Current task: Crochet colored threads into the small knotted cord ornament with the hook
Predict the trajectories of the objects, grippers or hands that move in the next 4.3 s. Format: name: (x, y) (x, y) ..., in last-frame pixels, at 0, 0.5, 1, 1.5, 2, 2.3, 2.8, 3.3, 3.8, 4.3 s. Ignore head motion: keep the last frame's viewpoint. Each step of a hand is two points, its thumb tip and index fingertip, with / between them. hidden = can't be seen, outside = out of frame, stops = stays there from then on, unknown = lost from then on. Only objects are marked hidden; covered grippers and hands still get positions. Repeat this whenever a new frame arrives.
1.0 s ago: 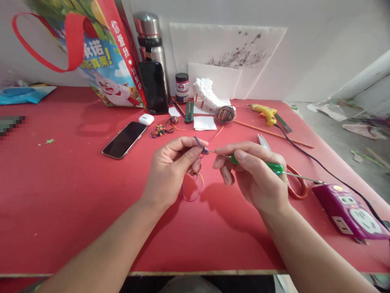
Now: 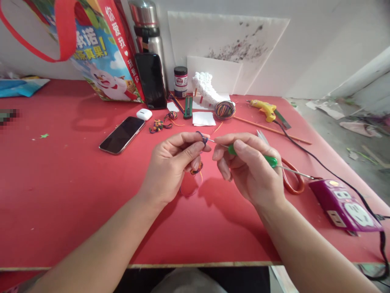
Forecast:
green-handled crochet hook: (253, 156) (245, 163) (237, 165) (227, 164) (224, 163) (232, 158) (241, 157) (241, 153) (239, 152) (237, 152)
multicolored knotted cord ornament with threads: (196, 167) (193, 166) (192, 164) (190, 165) (189, 167) (185, 165) (180, 165) (187, 169) (190, 164) (186, 163)
left hand: (210, 143)/(207, 140) (210, 143)/(204, 132) (207, 142)/(201, 127) (206, 142)/(201, 127) (208, 142)/(202, 129) (197, 140)/(199, 126) (188, 141)/(196, 129) (198, 147)/(203, 134) (201, 142)/(205, 126) (200, 138)/(201, 127)
right hand: (233, 141)/(218, 142) (223, 147)/(218, 147) (222, 155)/(204, 147) (215, 156)/(201, 150) (210, 159)/(205, 144) (215, 156)/(211, 143) (222, 154)/(216, 146) (232, 142)/(227, 141) (229, 142)/(224, 141) (227, 143)/(219, 141)

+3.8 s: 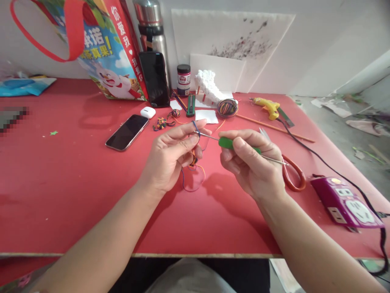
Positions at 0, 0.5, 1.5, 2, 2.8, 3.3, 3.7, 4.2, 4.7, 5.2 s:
green-handled crochet hook: (241, 147) (239, 148) (231, 154) (239, 154) (240, 147) (238, 149) stops
left hand: (204, 138)/(209, 122) (203, 135)/(204, 124) (198, 137)/(199, 124) (189, 137)/(194, 127) (204, 137)/(206, 130) (202, 141)/(204, 122) (210, 144)/(209, 126) (208, 139)/(207, 136) (207, 137)/(204, 142) (205, 137)/(206, 131)
right hand: (232, 138)/(226, 137) (230, 139)/(221, 138) (218, 150)/(210, 142) (225, 149)/(217, 143) (233, 137)/(224, 136) (231, 139)/(221, 138) (231, 136)/(222, 135) (232, 136)/(222, 136) (231, 136)/(222, 135) (228, 137)/(219, 138)

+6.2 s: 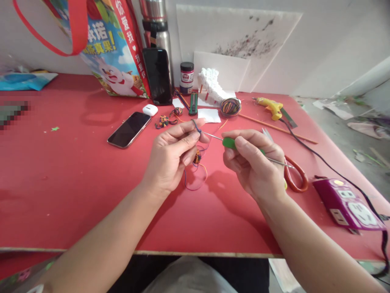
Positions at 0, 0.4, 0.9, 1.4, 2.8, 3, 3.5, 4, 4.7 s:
green-handled crochet hook: (244, 148) (244, 148) (244, 150) (244, 148) (241, 150) (239, 151) (235, 155) (232, 159) (236, 158)
left hand: (202, 135)/(209, 122) (202, 134)/(209, 122) (202, 134)/(209, 123) (207, 136)/(210, 120) (212, 137)/(207, 107) (212, 138)/(206, 108) (212, 140)/(212, 114) (214, 141)/(204, 112) (215, 140)/(210, 108)
right hand: (233, 138)/(229, 138) (233, 138)/(228, 137) (233, 140)/(229, 139) (234, 137)/(226, 137) (234, 137)/(224, 135) (231, 140)/(221, 137) (227, 144)/(219, 138) (222, 153)/(215, 139) (224, 154)/(218, 138)

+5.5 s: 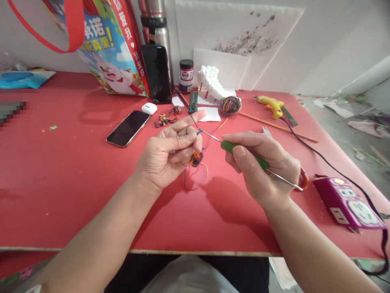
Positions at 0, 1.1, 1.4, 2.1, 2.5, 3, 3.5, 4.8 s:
green-handled crochet hook: (246, 155) (247, 149) (245, 149) (231, 158) (231, 155) (228, 157) (232, 158) (247, 149)
multicolored knotted cord ornament with threads: (196, 159) (197, 163) (202, 159) (203, 159) (200, 158) (199, 159) (199, 161) (198, 171)
left hand: (200, 134)/(207, 107) (218, 144)/(223, 120) (214, 140)/(216, 123) (210, 139)/(208, 116) (209, 140)/(209, 116) (213, 142)/(211, 117) (205, 139)/(209, 122) (208, 147)/(217, 128)
right hand: (230, 151)/(223, 142) (240, 139)/(230, 138) (236, 140)/(226, 138) (218, 154)/(212, 143) (219, 151)/(211, 142) (216, 153)/(211, 143) (217, 154)/(210, 143) (243, 140)/(230, 140)

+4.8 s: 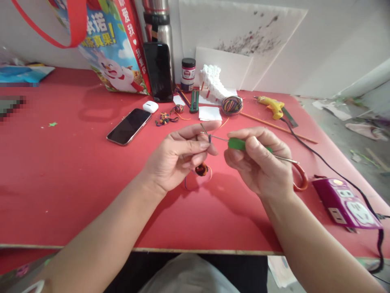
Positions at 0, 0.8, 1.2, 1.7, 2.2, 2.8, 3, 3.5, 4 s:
green-handled crochet hook: (250, 148) (245, 147) (230, 155) (234, 155) (231, 154) (234, 155) (240, 156) (257, 151) (246, 143)
multicolored knotted cord ornament with threads: (201, 169) (195, 158) (199, 158) (192, 156) (196, 156) (194, 156) (192, 155) (196, 168) (202, 161)
left hand: (211, 146)/(221, 127) (213, 135)/(212, 119) (214, 139)/(211, 122) (199, 137)/(203, 120) (206, 142)/(208, 123) (200, 140)/(206, 123) (196, 139)/(205, 124) (194, 146)/(211, 133) (219, 143)/(218, 139)
right hand: (247, 139)/(233, 139) (238, 136)/(227, 135) (219, 151)/(214, 140) (225, 149)/(215, 141) (219, 147)/(211, 142) (222, 151)/(213, 143) (225, 150)/(215, 145) (251, 143)/(238, 142) (236, 135)/(227, 129)

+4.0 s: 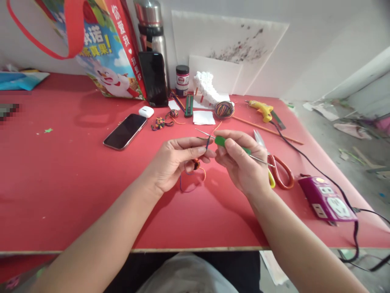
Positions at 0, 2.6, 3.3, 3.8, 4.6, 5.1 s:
green-handled crochet hook: (233, 147) (218, 144) (222, 132) (225, 133) (223, 135) (222, 135)
multicolored knotted cord ornament with threads: (195, 164) (193, 157) (195, 154) (191, 150) (191, 152) (187, 152)
left hand: (210, 148)/(209, 144) (156, 205)/(160, 196) (202, 159)/(203, 145) (197, 155)/(200, 143) (197, 143)/(194, 150) (194, 146)/(194, 151)
right hand: (224, 141)/(217, 134) (215, 136)/(203, 142) (219, 121)/(209, 125) (224, 123)/(216, 125) (225, 123)/(214, 126) (223, 127)/(212, 129)

